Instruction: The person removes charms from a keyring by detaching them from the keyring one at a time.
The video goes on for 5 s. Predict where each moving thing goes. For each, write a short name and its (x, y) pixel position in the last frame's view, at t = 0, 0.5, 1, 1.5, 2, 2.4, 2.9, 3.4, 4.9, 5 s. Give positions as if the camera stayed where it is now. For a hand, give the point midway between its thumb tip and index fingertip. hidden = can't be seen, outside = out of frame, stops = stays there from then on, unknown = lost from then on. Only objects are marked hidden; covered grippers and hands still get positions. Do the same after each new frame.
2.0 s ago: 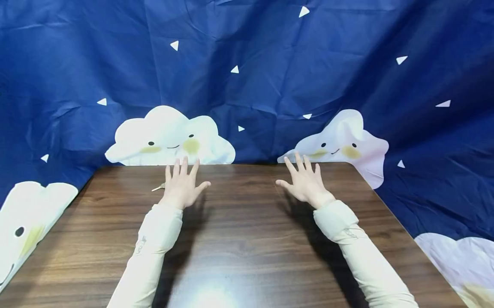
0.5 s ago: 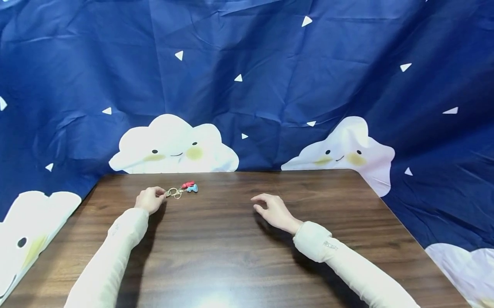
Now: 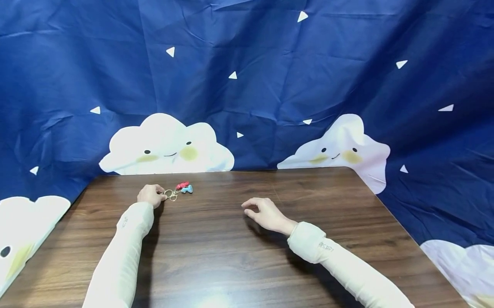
keyring with key and blue charm: (172, 194) (176, 198) (179, 188) (188, 196) (217, 206) (233, 211) (243, 209) (252, 214) (255, 219) (251, 219)
red charm: (182, 186) (179, 189) (181, 185) (192, 197) (216, 215) (234, 210) (251, 205) (257, 204) hidden hidden
left hand: (171, 194) (174, 200) (179, 185) (192, 179) (220, 188) (235, 192) (236, 199) (250, 211) (249, 202) (249, 203)
right hand: (249, 208) (251, 208) (253, 195) (253, 198) (242, 200) (231, 210) (246, 207) (251, 204) (258, 208) (258, 207)

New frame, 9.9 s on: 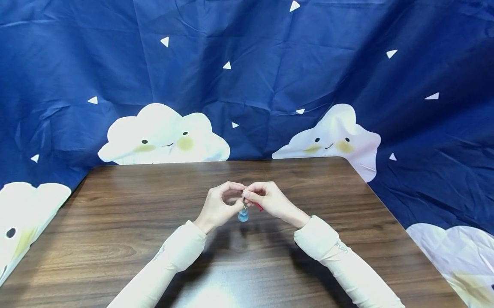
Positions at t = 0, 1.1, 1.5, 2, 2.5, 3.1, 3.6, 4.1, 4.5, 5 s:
keyring with key and blue charm: (243, 207) (238, 200) (241, 204) (241, 204) (243, 205) (242, 202) (244, 199) (247, 200) (247, 202) (237, 199)
red charm: (259, 207) (259, 193) (261, 191) (260, 195) (259, 195) (263, 192) (267, 191) (270, 191) (267, 191) (260, 190)
right hand: (249, 196) (253, 195) (251, 191) (250, 194) (250, 196) (253, 193) (256, 191) (259, 190) (256, 191) (248, 192)

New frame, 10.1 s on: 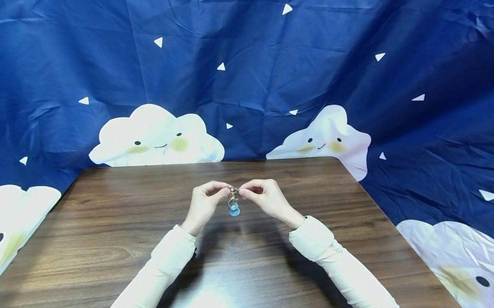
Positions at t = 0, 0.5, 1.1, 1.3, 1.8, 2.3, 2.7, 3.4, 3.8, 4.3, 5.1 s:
keyring with key and blue charm: (233, 200) (233, 202) (228, 198) (227, 200) (225, 199) (215, 192) (215, 196) (218, 202) stops
red charm: hidden (257, 190) (247, 194) (243, 192) (241, 189) (253, 183) (257, 178) (255, 183) (255, 183) stops
left hand: (236, 187) (238, 191) (232, 189) (230, 188) (227, 186) (216, 180) (217, 183) (223, 191) stops
right hand: (246, 191) (245, 193) (248, 196) (248, 194) (246, 191) (259, 186) (262, 180) (262, 185) (262, 185) (263, 184) (264, 176)

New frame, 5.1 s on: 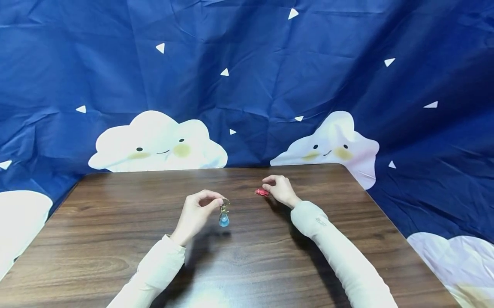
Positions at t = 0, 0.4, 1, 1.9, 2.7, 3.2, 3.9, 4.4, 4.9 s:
keyring with key and blue charm: (224, 210) (228, 213) (236, 214) (237, 213) (241, 212) (243, 215) stops
left hand: (228, 199) (232, 200) (241, 202) (239, 202) (243, 204) (246, 203) stops
right hand: (268, 183) (255, 196) (242, 212) (244, 211) unknown

